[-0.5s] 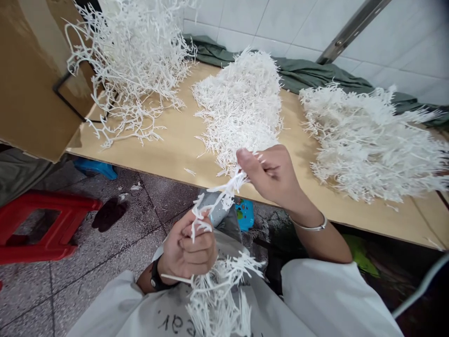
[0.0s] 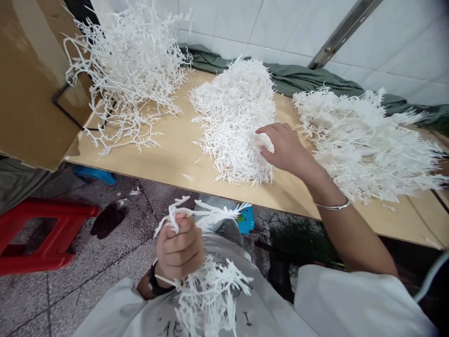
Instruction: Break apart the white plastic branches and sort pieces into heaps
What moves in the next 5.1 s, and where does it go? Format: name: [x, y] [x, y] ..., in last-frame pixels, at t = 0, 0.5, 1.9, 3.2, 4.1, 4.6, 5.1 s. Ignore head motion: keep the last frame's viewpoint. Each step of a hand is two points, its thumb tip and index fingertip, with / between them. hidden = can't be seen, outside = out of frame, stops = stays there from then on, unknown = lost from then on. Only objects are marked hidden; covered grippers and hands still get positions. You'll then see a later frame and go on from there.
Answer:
white plastic branch: [212, 257] [215, 252] [200, 231] [202, 222] [208, 216] [195, 213] [208, 238]
right hand: [257, 144]/[258, 138] [243, 172]/[250, 195] [198, 205]/[196, 213] [201, 217]/[205, 237] [254, 162]/[260, 202] [244, 150]/[241, 149] [306, 101]/[293, 139]

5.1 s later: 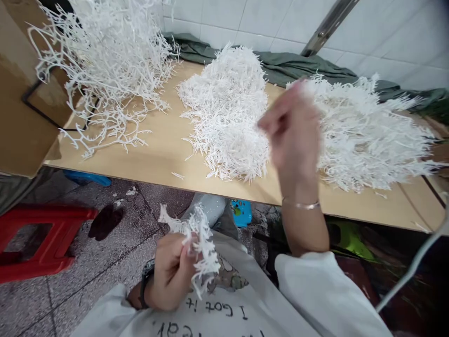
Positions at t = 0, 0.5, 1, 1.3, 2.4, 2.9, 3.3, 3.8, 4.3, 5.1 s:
white plastic branch: [196, 242] [207, 209] [202, 226] [216, 239] [165, 238] [199, 247] [174, 212] [170, 215] [189, 175] [173, 217]
small white plastic twig: hidden hidden hidden hidden hidden hidden [198, 205] [246, 188] [248, 191] [204, 222]
left hand: [187, 234]/[185, 261] [203, 199]/[205, 220] [209, 226]/[206, 251] [222, 240]/[215, 268] [155, 226]/[168, 255] [219, 211]/[201, 232] [189, 190]/[208, 193] [169, 160]/[180, 175] [205, 159]/[210, 165] [192, 221]/[186, 227]
right hand: [291, 93]/[279, 134] [261, 151]/[251, 152] [219, 208]/[237, 228] [235, 198]/[256, 235] [304, 104]/[299, 137] [203, 214]/[232, 226] [199, 212]/[210, 226] [238, 206]/[232, 219] [245, 196]/[241, 213] [198, 226]/[215, 241]

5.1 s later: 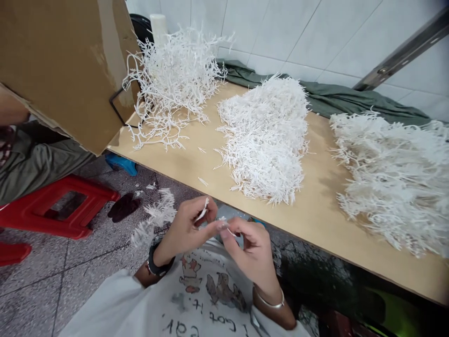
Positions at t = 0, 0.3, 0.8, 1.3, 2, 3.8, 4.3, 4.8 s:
white plastic branch: [200, 213] [201, 225] [177, 203] [170, 206] [194, 210] [188, 225] [223, 272] [223, 239]
small white plastic twig: [226, 226] [220, 225] [208, 245] hidden hidden hidden hidden hidden
white plastic sprig: hidden hidden hidden hidden hidden hidden [279, 233] [300, 147]
left hand: [218, 221]/[208, 225] [218, 217]/[226, 217] [187, 181]/[188, 190] [177, 184]/[184, 203] [186, 163]/[206, 172] [183, 219]/[190, 206] [208, 246]/[210, 265] [208, 206]/[213, 209]
right hand: [220, 227]/[233, 247] [219, 224]/[230, 246] [223, 251]/[218, 262] [265, 162]/[274, 173] [200, 190]/[191, 177] [203, 226]/[197, 224] [300, 192]/[296, 241] [295, 143]/[299, 142]

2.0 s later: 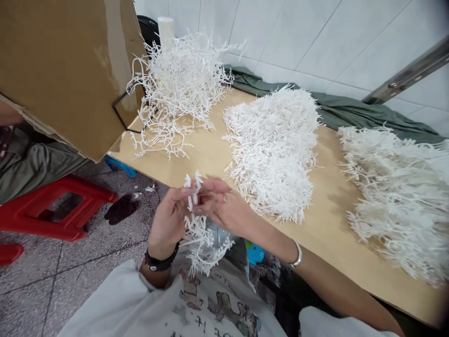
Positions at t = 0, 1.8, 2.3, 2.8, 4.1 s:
white plastic branch: [201, 232] [196, 259] [242, 333] [235, 275] [210, 278]
white plastic sprig: hidden hidden [314, 293] [319, 168] hidden
left hand: [196, 184]/[216, 194] [191, 252]/[199, 235] [220, 290]/[221, 309] [219, 235]/[223, 235] [197, 262]/[205, 255]
right hand: [206, 206]/[197, 190] [215, 263]/[207, 260] [351, 255]/[330, 299] [313, 163]/[317, 162] outside

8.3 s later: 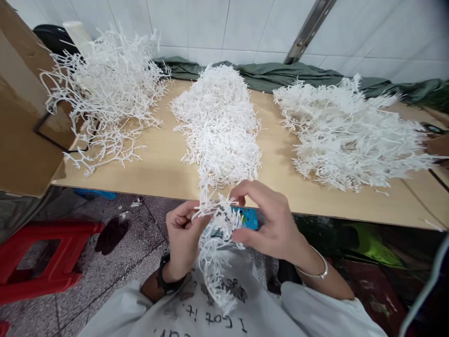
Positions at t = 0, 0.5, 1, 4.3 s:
white plastic branch: [219, 239] [221, 228] [203, 233] [205, 229]
left hand: [213, 210]/[208, 214] [221, 211]/[214, 233] [192, 206]/[198, 220] [197, 218]/[196, 225]
right hand: [233, 221]/[237, 207] [229, 200]/[254, 221] [326, 105]/[300, 132] [305, 126]/[280, 158]

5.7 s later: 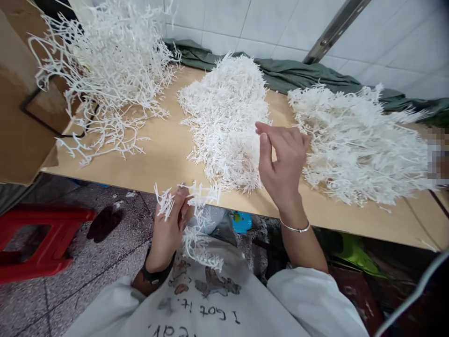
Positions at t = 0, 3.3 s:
white plastic branch: [194, 217] [165, 228]
left hand: [187, 198]/[188, 198] [184, 224]/[179, 225]
right hand: [260, 145]/[246, 140] [168, 295]/[180, 248]

